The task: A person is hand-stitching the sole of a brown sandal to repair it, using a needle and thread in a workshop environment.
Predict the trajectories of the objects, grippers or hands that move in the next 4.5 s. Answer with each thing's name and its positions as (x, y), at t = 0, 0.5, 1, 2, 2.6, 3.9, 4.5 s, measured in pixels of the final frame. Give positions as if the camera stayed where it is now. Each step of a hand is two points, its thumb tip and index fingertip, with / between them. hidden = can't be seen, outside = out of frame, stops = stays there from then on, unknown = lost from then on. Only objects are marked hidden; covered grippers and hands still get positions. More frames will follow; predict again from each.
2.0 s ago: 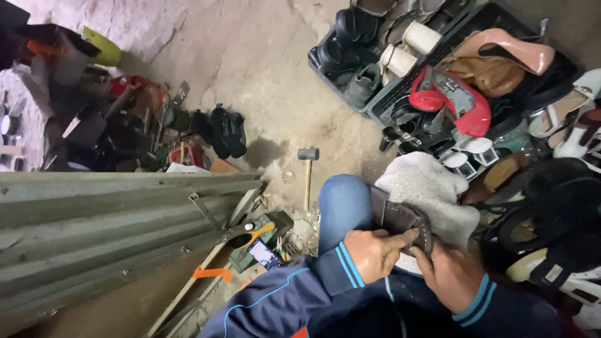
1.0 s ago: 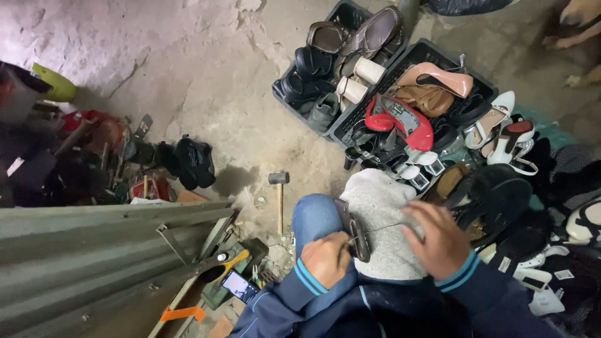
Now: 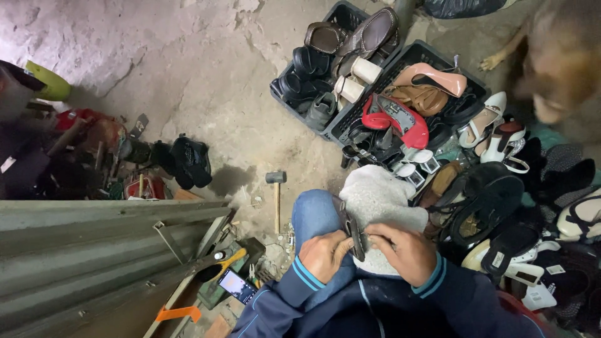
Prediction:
brown leather sandal: (352, 233) (352, 236) (340, 237) (363, 225) (371, 222) (371, 235) (370, 232)
stitching awl: hidden hidden hidden hidden (346, 248) (208, 279) (379, 277)
stitching thread: (372, 240) (367, 243) hidden hidden hidden hidden (390, 266)
left hand: (353, 241)/(341, 250) (352, 246)/(344, 248) (309, 258)/(284, 278) (320, 241)/(335, 261) (361, 239)/(363, 236) (217, 276)/(211, 281) (380, 269)/(385, 260)
right hand: (373, 237)/(367, 229) (374, 246)/(361, 228) (363, 243)/(355, 230) (382, 245)/(394, 248) (393, 233)/(398, 246) (394, 257)/(409, 265) (400, 264)/(408, 258)

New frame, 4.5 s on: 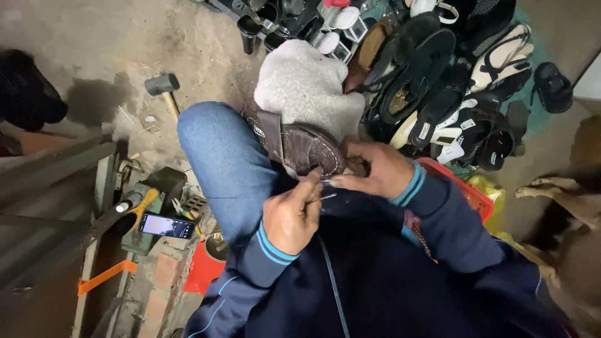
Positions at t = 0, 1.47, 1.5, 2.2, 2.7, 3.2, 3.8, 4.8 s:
brown leather sandal: (297, 146) (313, 141) (314, 139) (314, 136) (313, 134) (312, 130) (292, 144) (298, 133)
stitching awl: (315, 199) (279, 183) (275, 183) hidden hidden hidden hidden hidden
left hand: (314, 190)/(319, 178) (295, 177)/(299, 162) (290, 176)/(289, 156) (330, 171)/(339, 149) (330, 167)/(340, 145) (314, 171)/(330, 147) (289, 173)/(304, 147) (300, 166)/(314, 140)
right hand: (336, 175)/(344, 164) (367, 145)/(368, 160) (370, 139)/(369, 157) (366, 136)/(367, 157) (364, 133)/(367, 155) (335, 154)/(343, 150) (308, 159)/(316, 155) (322, 155)/(335, 148)

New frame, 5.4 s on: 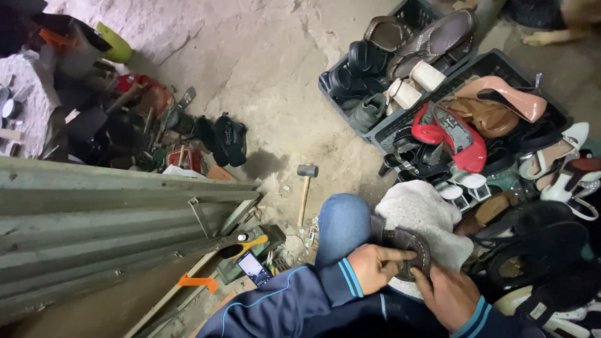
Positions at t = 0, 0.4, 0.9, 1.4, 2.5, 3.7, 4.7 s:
brown leather sandal: (400, 245) (401, 247) (393, 255) (390, 261) (391, 267) (386, 265) (413, 252)
stitching awl: hidden hidden hidden hidden (383, 261) (341, 270) (400, 263)
stitching thread: hidden hidden hidden hidden (411, 266) (432, 307) hidden
left hand: (395, 265)/(416, 255) (399, 264)/(417, 257) (383, 265)/(381, 260) (390, 259)/(379, 263) (389, 265)/(378, 268) (341, 246)/(354, 274) (411, 262)/(405, 266)
right hand: (414, 274)/(424, 272) (412, 274)/(422, 274) (461, 259)/(461, 261) (423, 277)/(415, 276) (418, 273)/(413, 243) (430, 307)/(415, 313) (429, 269)/(436, 282)

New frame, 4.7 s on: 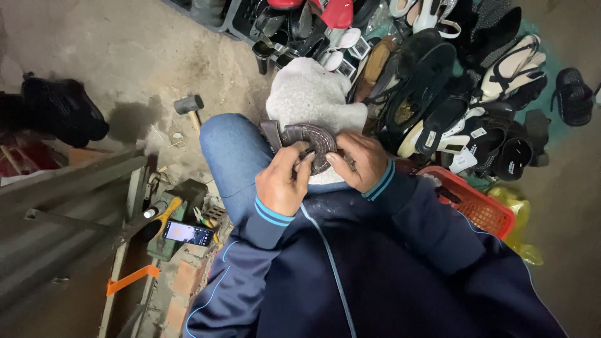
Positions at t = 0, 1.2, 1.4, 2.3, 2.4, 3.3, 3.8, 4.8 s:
brown leather sandal: (300, 144) (301, 143) (300, 142) (301, 142) (300, 142) (306, 149) (319, 142) (317, 139)
stitching awl: (300, 161) (297, 178) (292, 163) hidden hidden hidden (309, 178) hidden
left hand: (309, 154)/(306, 160) (304, 164)/(296, 185) (295, 156)/(287, 165) (288, 183)/(288, 185) (292, 188)/(292, 192) (217, 200)/(206, 187) (312, 173)/(323, 163) (317, 169)/(331, 145)
right hand: (328, 152)/(341, 159) (326, 147)/(340, 153) (329, 142)/(345, 154) (326, 149)/(344, 156) (326, 149)/(345, 156) (344, 143)/(355, 156) (364, 129)/(362, 134) (359, 140)/(354, 146)

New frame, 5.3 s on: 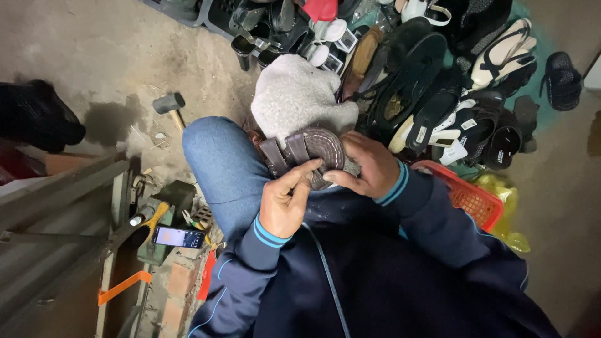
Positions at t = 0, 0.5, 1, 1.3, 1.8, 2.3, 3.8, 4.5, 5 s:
brown leather sandal: (304, 156) (303, 152) (278, 190) (291, 242) (307, 202) (304, 169) (286, 174) (257, 179) (265, 164)
stitching awl: hidden hidden hidden hidden (220, 227) (276, 161) (261, 163) hidden hidden
left hand: (305, 174)/(320, 157) (305, 161)/(320, 148) (281, 215)/(291, 193) (274, 267)/(278, 248) (226, 219)/(216, 204) (271, 184)/(275, 160) (252, 187)/(263, 161) (232, 193)/(244, 166) (245, 181)/(256, 154)
right hand: (325, 176)/(333, 159) (329, 168)/(331, 163) (309, 186)/(317, 191) (302, 219)/(320, 217) (300, 171)/(328, 176) (306, 155)/(316, 146) (283, 172)/(292, 160) (256, 187)/(258, 168) (268, 176)/(268, 159)

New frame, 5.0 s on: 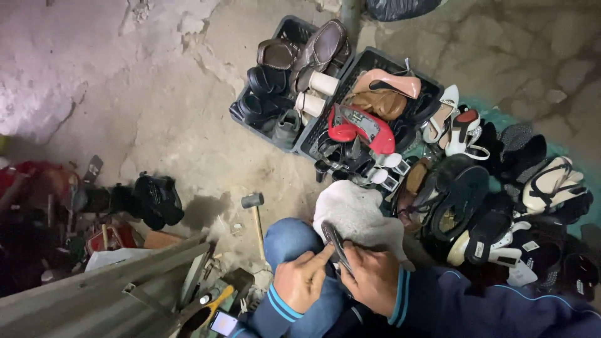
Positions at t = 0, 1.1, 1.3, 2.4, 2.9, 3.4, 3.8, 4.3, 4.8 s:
brown leather sandal: (338, 252) (314, 246) (313, 255) (308, 281) (309, 294) (315, 292) (316, 272) (313, 270) (305, 276)
stitching awl: hidden hidden hidden hidden hidden hidden (305, 259) (300, 264) (249, 309)
left hand: (321, 264)/(332, 243) (301, 249)/(298, 250) (299, 250)/(296, 253) (273, 259)/(273, 272) (278, 291)/(285, 305) (298, 291)/(298, 303) (304, 263)/(301, 273) (307, 270)/(299, 272) (274, 296)/(250, 303)
right hand: (340, 263)/(341, 248) (315, 266)/(317, 236) (313, 281)/(312, 239) (301, 267)/(293, 254) (324, 230)/(317, 228) (370, 257)/(362, 264) (331, 249)/(319, 246) (325, 261)/(308, 244) (321, 261)/(309, 254)

